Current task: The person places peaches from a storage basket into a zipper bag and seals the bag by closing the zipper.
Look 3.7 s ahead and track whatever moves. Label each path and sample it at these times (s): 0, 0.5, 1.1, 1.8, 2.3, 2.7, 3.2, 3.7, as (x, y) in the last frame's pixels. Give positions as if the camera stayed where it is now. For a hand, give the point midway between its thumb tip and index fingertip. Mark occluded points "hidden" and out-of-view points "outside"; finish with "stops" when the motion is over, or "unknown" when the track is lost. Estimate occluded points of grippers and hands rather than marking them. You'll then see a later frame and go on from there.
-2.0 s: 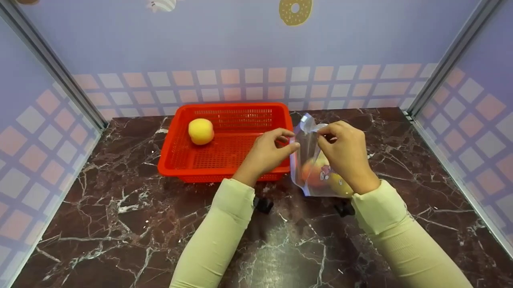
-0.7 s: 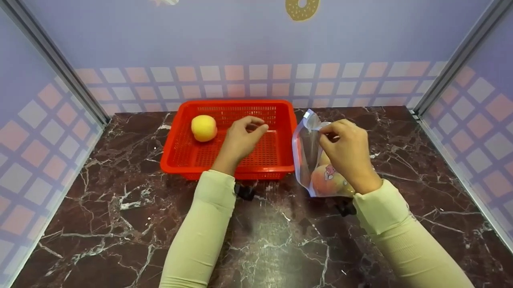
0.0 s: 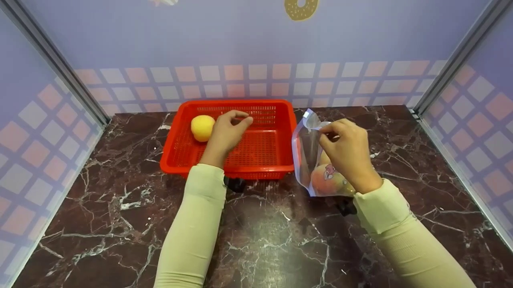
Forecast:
left hand: (249, 115) (236, 110) (221, 105) (207, 104) (201, 107) (197, 108) (199, 108) (205, 113)

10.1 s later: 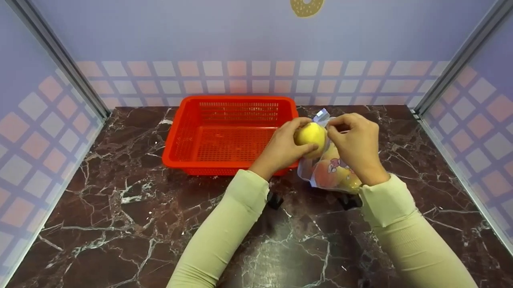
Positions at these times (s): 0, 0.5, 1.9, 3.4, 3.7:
yellow peach: (310, 138) (319, 148) (317, 149) (319, 150) (324, 149)
clear printed zipper bag: (329, 159) (328, 160) (330, 159) (336, 153) (336, 152)
left hand: (311, 130) (303, 123) (310, 121) (298, 117) (297, 114)
right hand: (327, 122) (328, 123) (323, 132) (341, 179) (353, 172)

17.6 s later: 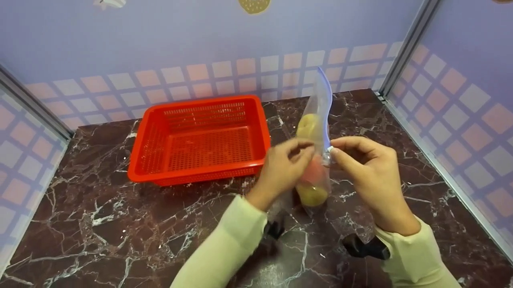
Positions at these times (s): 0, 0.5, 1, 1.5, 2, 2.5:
yellow peach: (309, 128) (307, 129) (311, 129) (311, 130) (327, 136) (343, 151)
clear printed zipper bag: (316, 140) (311, 136) (314, 138) (313, 146) (315, 154) (323, 165)
left hand: (312, 143) (317, 156) (313, 156) (307, 155) (291, 150) (289, 148)
right hand: (326, 145) (316, 148) (321, 145) (339, 130) (352, 124) (364, 125)

